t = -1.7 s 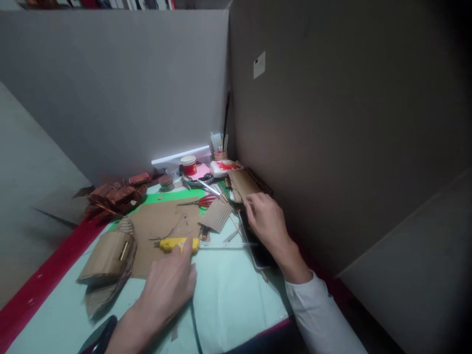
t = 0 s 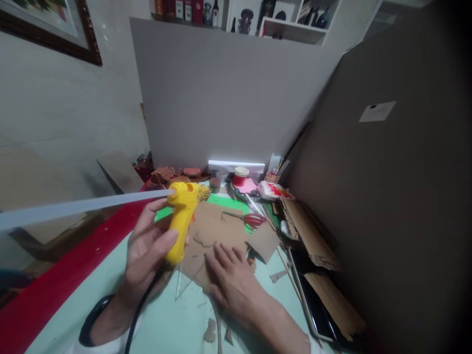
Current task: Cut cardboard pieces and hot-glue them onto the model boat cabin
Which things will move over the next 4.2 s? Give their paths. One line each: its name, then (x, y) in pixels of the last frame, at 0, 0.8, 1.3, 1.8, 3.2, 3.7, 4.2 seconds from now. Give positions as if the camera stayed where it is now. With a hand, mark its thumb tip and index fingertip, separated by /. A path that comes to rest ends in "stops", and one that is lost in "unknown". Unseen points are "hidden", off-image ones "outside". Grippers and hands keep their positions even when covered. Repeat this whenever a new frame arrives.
yellow hot glue gun: (184, 210) (181, 213) (177, 217) (174, 220) (200, 228) (206, 232) (209, 236)
thin cardboard scraps: (216, 330) (216, 330) (216, 330) (216, 330) (203, 305) (226, 344) outside
left hand: (181, 227)/(174, 202) (175, 230)/(172, 205) (173, 228)/(167, 206) (168, 228)/(165, 205) (202, 242)/(194, 221) (210, 247)/(201, 223) (213, 244)/(204, 224)
right hand: (209, 285)/(208, 254) (228, 287)/(226, 266) (190, 285)/(193, 270) (227, 241)/(225, 238) (200, 337)/(198, 309) outside (269, 351)/(262, 322)

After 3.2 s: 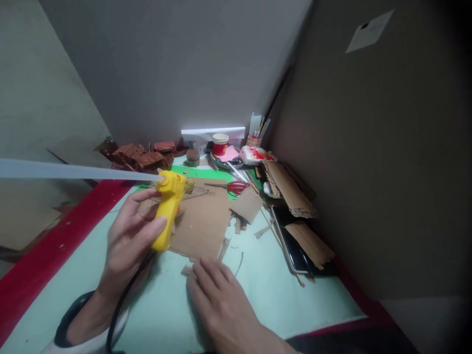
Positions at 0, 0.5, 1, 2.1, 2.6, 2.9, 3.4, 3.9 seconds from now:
long cardboard piece with red and white print: (289, 189) (289, 189) (289, 189) (289, 189) (283, 179) (279, 183) (271, 202) (177, 261)
yellow hot glue gun: (169, 202) (177, 205) (181, 209) (199, 218) stops
thin cardboard scraps: (190, 272) (216, 297) (248, 313) hidden hidden hidden hidden hidden
left hand: (168, 216)/(158, 195) (180, 220)/(168, 196) (184, 216)/(173, 197) (197, 229)/(193, 213) (194, 229)/(191, 213) (197, 228)/(193, 213) (204, 227)/(204, 222) (168, 245)/(178, 225)
right hand: (190, 299)/(186, 277) (229, 315)/(226, 325) (253, 295)/(247, 274) unknown

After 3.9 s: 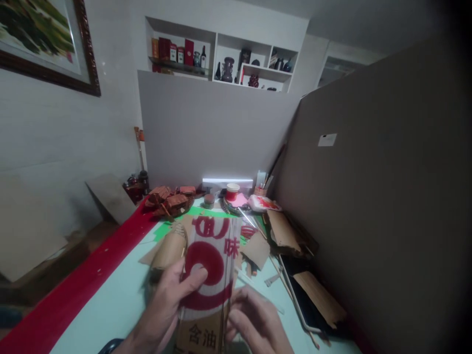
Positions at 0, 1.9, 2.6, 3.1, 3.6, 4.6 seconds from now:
long cardboard piece with red and white print: (209, 285) (219, 323) (185, 233) (182, 222) (180, 218) (197, 228)
red-handled scissors: (247, 232) (247, 232) (247, 232) (247, 232) (242, 228) (249, 216)
small square cardboard piece: (256, 250) (256, 250) (260, 240) (293, 229) stops
left hand: (209, 267)/(211, 256) (193, 319)/(202, 274) (190, 215)/(192, 207) (194, 203)/(191, 199) (187, 197)/(193, 196) (202, 208)/(210, 209)
right hand: (230, 313)/(226, 321) (257, 324)/(235, 318) (256, 251)/(257, 243) (259, 237)/(261, 231) (240, 235)/(242, 230) (235, 219)/(233, 209)

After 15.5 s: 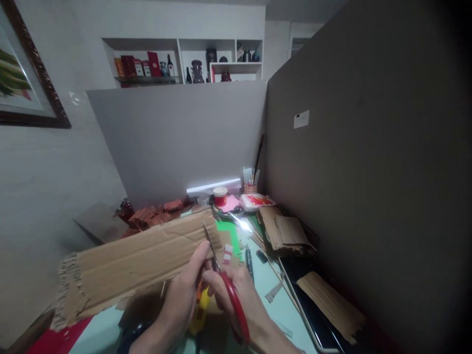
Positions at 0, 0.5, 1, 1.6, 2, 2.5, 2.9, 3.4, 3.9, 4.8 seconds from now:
long cardboard piece with red and white print: (140, 264) (146, 255) (150, 259) (155, 250) (156, 250) (153, 255) (148, 265) hidden hidden (174, 239)
red-handled scissors: (222, 275) (227, 267) (232, 269) (226, 256) (229, 258) (230, 261) (236, 268) (239, 264) (240, 259) (278, 232)
left hand: (207, 243)/(207, 263) (198, 236)/(200, 241) (203, 244)/(207, 267) (200, 233)/(205, 245) (202, 236)/(208, 255) (204, 238)/(211, 259) (210, 255)/(213, 275) unknown
right hand: (202, 270)/(211, 294) (208, 265)/(213, 285) (212, 258)/(213, 287) (219, 255)/(222, 270) (221, 256)/(227, 276) (219, 256)/(226, 278) (221, 264)/(226, 284) (218, 258)/(216, 270) (221, 254)/(225, 262) (263, 223)/(266, 227)

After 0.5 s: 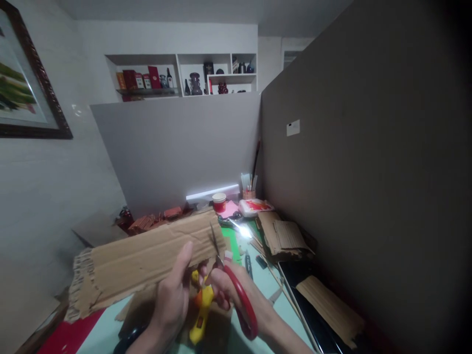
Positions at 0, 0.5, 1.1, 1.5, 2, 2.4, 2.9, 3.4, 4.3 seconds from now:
long cardboard piece with red and white print: (146, 262) (150, 266) (155, 257) (156, 257) (153, 262) (148, 271) hidden hidden (173, 246)
red-handled scissors: (225, 271) (230, 274) (224, 261) (228, 263) (229, 266) (234, 273) (236, 268) (238, 264) (275, 236)
left hand: (196, 242)/(199, 247) (202, 250)/(205, 273) (198, 239)/(203, 251) (200, 242)/(207, 260) (202, 243)/(210, 264) (208, 260)/(212, 280) unknown
right hand: (206, 270)/(211, 291) (210, 263)/(212, 293) (217, 260)/(221, 276) (219, 260)/(225, 281) (218, 261)/(225, 284) (220, 268)/(225, 289) (216, 263)/(214, 276) (219, 258)/(223, 267) (260, 227)/(264, 231)

